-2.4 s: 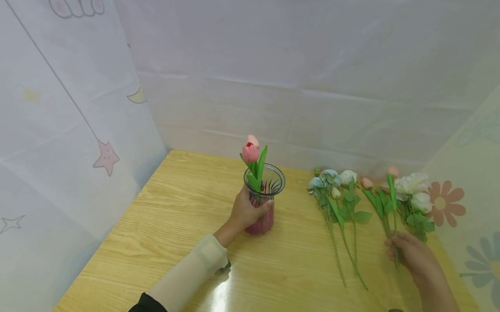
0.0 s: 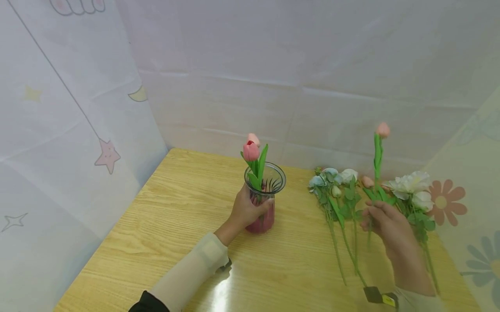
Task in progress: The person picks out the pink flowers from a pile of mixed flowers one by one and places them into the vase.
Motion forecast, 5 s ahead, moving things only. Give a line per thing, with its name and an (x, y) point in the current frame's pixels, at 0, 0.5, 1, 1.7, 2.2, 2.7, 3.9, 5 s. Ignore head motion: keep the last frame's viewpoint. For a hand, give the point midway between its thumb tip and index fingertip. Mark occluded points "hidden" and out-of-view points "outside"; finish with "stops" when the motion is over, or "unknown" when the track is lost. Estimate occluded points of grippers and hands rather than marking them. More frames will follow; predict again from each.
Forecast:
light pink tulip: (377, 172) (372, 167) (368, 160) (362, 150) (355, 143) (346, 136) (336, 124) (328, 118)
right hand: (375, 205) (367, 199) (361, 193) (351, 185) (342, 179) (332, 173) (314, 158) (304, 150)

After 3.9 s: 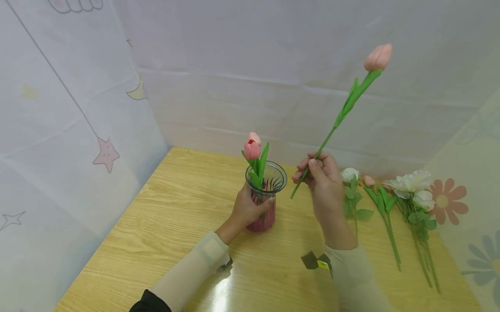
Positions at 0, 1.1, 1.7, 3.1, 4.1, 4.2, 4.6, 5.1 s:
light pink tulip: (337, 123) (330, 117) (312, 121) (265, 171) stops
right hand: (315, 157) (305, 149) (292, 155) (288, 158) (307, 161) (308, 162) (313, 165) (325, 170)

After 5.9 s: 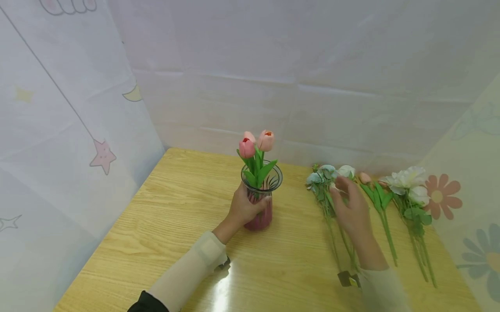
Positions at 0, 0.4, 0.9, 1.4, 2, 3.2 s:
right hand: (341, 183) (349, 190) (361, 197) (371, 206) (381, 214) (399, 227)

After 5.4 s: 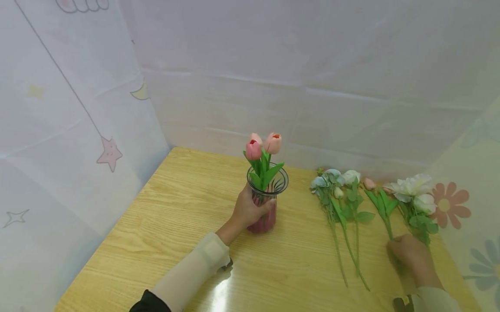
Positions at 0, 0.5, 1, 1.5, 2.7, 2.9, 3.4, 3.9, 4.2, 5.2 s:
light pink tulip: (388, 213) (389, 211) (389, 210) (389, 205) (395, 192) (394, 190) (394, 185) (390, 180) (385, 176) (371, 161)

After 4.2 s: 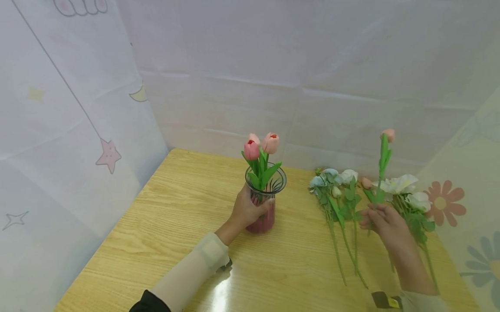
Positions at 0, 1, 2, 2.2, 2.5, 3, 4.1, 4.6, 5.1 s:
light pink tulip: (381, 174) (367, 159) (353, 145) (349, 144) (347, 139) (336, 129) (320, 121) (309, 122) (301, 125)
right hand: (375, 209) (357, 197) (339, 184) (335, 182) (330, 177) (319, 166) (299, 157) (290, 160) (286, 162)

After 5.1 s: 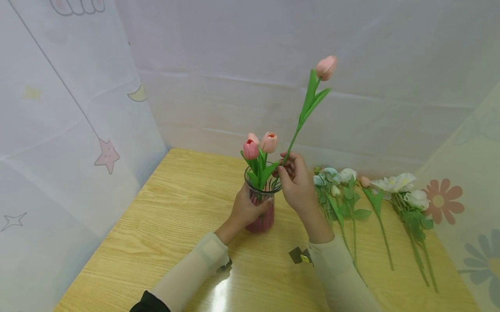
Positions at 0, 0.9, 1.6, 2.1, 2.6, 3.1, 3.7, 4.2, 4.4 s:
light pink tulip: (300, 125) (272, 179) stops
right hand: (285, 161) (286, 167) (308, 164) (323, 170) (336, 180) (346, 188) (364, 201) (376, 208) (379, 210)

